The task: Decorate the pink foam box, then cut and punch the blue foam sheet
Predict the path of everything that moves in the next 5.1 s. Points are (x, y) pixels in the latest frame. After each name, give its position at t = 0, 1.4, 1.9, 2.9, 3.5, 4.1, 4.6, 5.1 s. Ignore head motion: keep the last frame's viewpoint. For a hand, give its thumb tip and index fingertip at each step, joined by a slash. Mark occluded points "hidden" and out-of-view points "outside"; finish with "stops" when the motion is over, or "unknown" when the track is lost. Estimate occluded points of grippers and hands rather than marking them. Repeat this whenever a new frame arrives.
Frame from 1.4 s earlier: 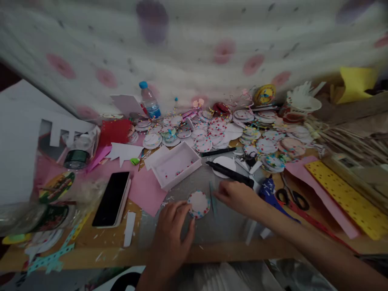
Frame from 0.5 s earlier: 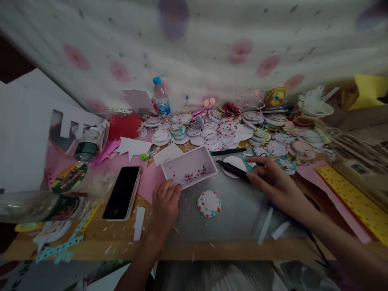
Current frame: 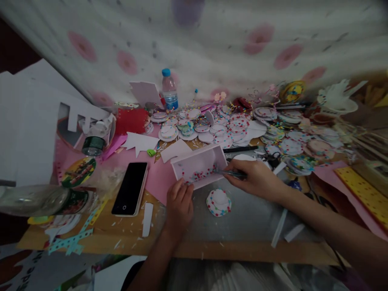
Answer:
teal tweezers: (230, 173) (212, 172) (211, 170) (259, 215) (256, 220) (254, 222) (255, 222) (248, 196)
left hand: (188, 196)/(196, 185) (188, 197)/(195, 185) (188, 197)/(195, 185) (225, 217)/(224, 203) (222, 212)/(229, 212) (221, 213)/(228, 214) (222, 216)/(229, 219) (201, 211)/(202, 202)
right hand: (227, 176)/(227, 174) (213, 174)/(215, 175) (212, 173)/(214, 174) (250, 212)/(251, 220) (249, 220)/(248, 225) (246, 223)/(247, 230) (249, 220)/(251, 230) (250, 195)/(256, 209)

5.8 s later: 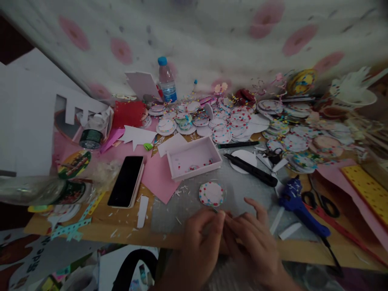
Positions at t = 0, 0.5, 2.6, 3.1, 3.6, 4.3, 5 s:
teal tweezers: (226, 212) (212, 233) (208, 231) (211, 233) stops
blue hot glue gun: (297, 203) (297, 203) hidden (272, 220) (270, 218) stops
left hand: (219, 213)/(228, 223) (200, 204)/(211, 225) (211, 229)/(209, 256) (212, 232)/(205, 257) (214, 234)/(204, 258) (213, 235)/(202, 256) (213, 233)/(203, 254)
right hand: (228, 222)/(221, 223) (222, 235)/(218, 244) unknown

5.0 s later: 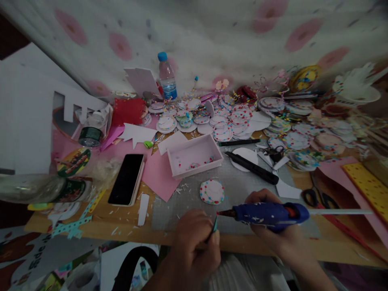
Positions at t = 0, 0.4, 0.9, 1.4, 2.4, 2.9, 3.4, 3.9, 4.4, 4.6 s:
teal tweezers: (213, 230) (214, 230) (214, 230) (215, 230) (198, 237) (233, 231) (261, 234) (287, 236) (265, 221) (259, 220)
blue hot glue gun: (270, 214) (270, 214) (271, 213) (284, 208) (303, 201) (294, 202) stops
left hand: (215, 231)/(205, 251) (215, 231)/(206, 253) (215, 231)/(205, 252) (216, 230)/(206, 252) (201, 211)/(199, 238) (231, 205)/(231, 230) (251, 214)/(246, 236) (226, 211)/(227, 186) (222, 202)/(219, 181) (222, 202)/(219, 181)

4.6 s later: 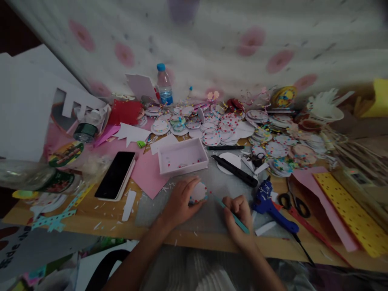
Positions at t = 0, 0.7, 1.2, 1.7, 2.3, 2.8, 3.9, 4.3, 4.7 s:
teal tweezers: (233, 216) (225, 211) stops
right hand: (228, 204)/(237, 213) (221, 204)/(229, 212) stops

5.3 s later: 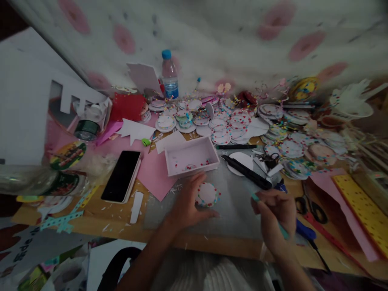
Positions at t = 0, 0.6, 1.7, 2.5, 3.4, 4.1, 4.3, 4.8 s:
teal tweezers: (270, 217) (211, 153) (202, 158) stops
left hand: (218, 215)/(207, 178) (172, 186)/(183, 180) (174, 185)/(184, 181) (175, 185)/(184, 181) stops
right hand: (259, 201)/(264, 198) (193, 149)/(203, 149) (192, 154)/(196, 151) (192, 155)/(199, 155) stops

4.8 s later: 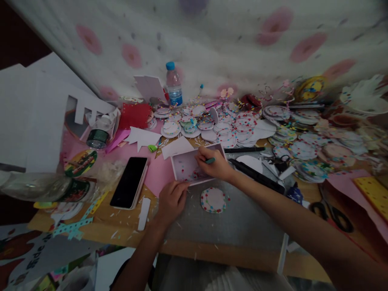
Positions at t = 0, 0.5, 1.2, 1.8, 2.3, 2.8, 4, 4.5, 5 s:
teal tweezers: (208, 162) (208, 163) (214, 162) (241, 171) (239, 173) (224, 172) hidden hidden (235, 194)
blue hot glue gun: (295, 195) (295, 195) (295, 195) (295, 195) (295, 195) (295, 195) (295, 195) (295, 195) (302, 212)
left hand: (185, 189)/(190, 184) (185, 189)/(190, 185) (182, 191)/(191, 186) (182, 191)/(191, 187) (182, 190)/(190, 187) (184, 194)/(192, 192) (179, 189)/(184, 175) (159, 195)/(165, 188) (183, 180)/(185, 171)
right hand: (200, 160)/(206, 161) (200, 161)/(206, 161) (198, 158)/(206, 160) (233, 175)/(231, 171) (236, 176)/(231, 175) (226, 174)/(222, 178) (265, 200)/(246, 188) (245, 213)/(230, 205) (312, 234)/(300, 215)

